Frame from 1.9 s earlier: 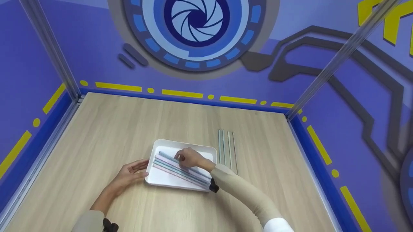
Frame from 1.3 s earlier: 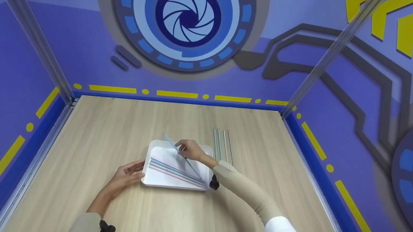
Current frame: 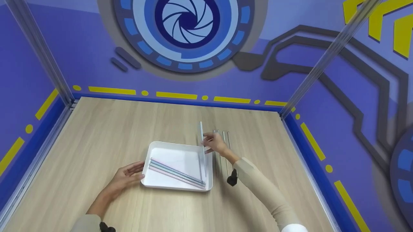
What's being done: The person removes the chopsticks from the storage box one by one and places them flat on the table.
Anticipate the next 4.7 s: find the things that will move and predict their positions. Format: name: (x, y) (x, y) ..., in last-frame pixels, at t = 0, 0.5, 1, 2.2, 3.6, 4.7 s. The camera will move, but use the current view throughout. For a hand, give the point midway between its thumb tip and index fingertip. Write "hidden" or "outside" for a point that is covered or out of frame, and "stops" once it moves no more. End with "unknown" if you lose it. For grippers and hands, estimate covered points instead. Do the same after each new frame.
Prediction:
pale blue chopstick: (203, 150) (221, 150) (235, 155) stops
right hand: (205, 141) (223, 141) (238, 147) (236, 149) (184, 157) (175, 167)

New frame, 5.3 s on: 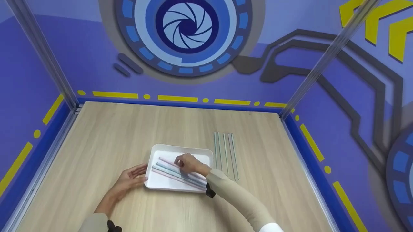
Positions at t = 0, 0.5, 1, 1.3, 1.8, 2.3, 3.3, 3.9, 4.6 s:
pink chopstick: (183, 169) (184, 161) (192, 152) (202, 150) (217, 146) (232, 150) (242, 160) (240, 157) (239, 157)
right hand: (181, 168) (182, 158) (192, 145) (203, 141) (219, 138) (233, 142) (243, 152) (241, 153) (237, 145)

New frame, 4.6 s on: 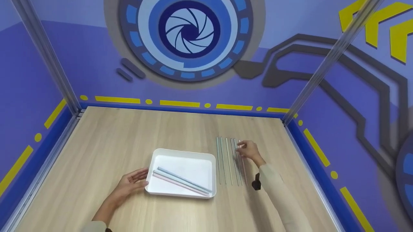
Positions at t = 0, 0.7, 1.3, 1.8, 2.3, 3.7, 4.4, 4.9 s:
blue chopstick: (184, 180) (184, 180) (184, 180) (184, 177) (186, 173) (210, 162) (240, 163) (250, 165)
right hand: (239, 150) (196, 155) (175, 174) (177, 173) (180, 166) (212, 148) (243, 151) (251, 155)

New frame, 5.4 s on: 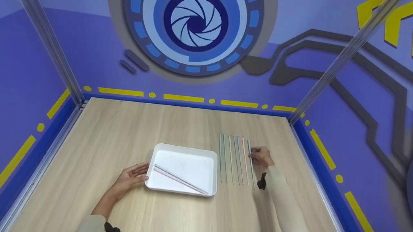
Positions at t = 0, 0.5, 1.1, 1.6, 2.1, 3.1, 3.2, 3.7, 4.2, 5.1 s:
pale green chopstick: (181, 179) (181, 179) (181, 179) (181, 179) (181, 179) (184, 175) (183, 176) (185, 172) (188, 163) (204, 161)
right hand: (252, 154) (251, 154) (246, 150) (211, 151) (185, 163) (177, 173) (177, 172) (179, 168) (185, 155) (206, 151)

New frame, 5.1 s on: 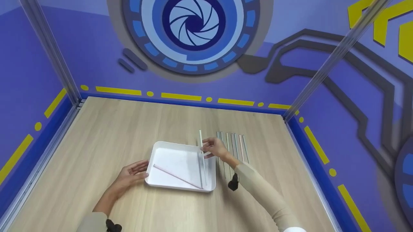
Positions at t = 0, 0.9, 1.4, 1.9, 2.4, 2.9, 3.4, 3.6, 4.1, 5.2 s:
pale green chopstick: (203, 158) (239, 157) (250, 158) stops
right hand: (204, 148) (241, 148) (251, 150) unknown

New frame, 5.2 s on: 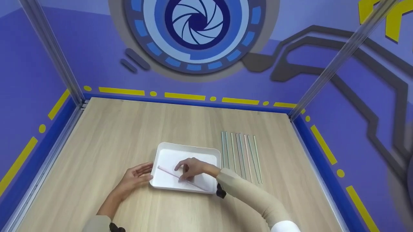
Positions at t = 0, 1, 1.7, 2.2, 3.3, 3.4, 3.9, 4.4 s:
pink chopstick: (183, 179) (187, 178) (186, 170) (192, 162) (216, 156) (219, 156) (234, 153) (252, 153)
right hand: (181, 177) (183, 177) (185, 167) (191, 157) (218, 147) (220, 147) (235, 146) (253, 146)

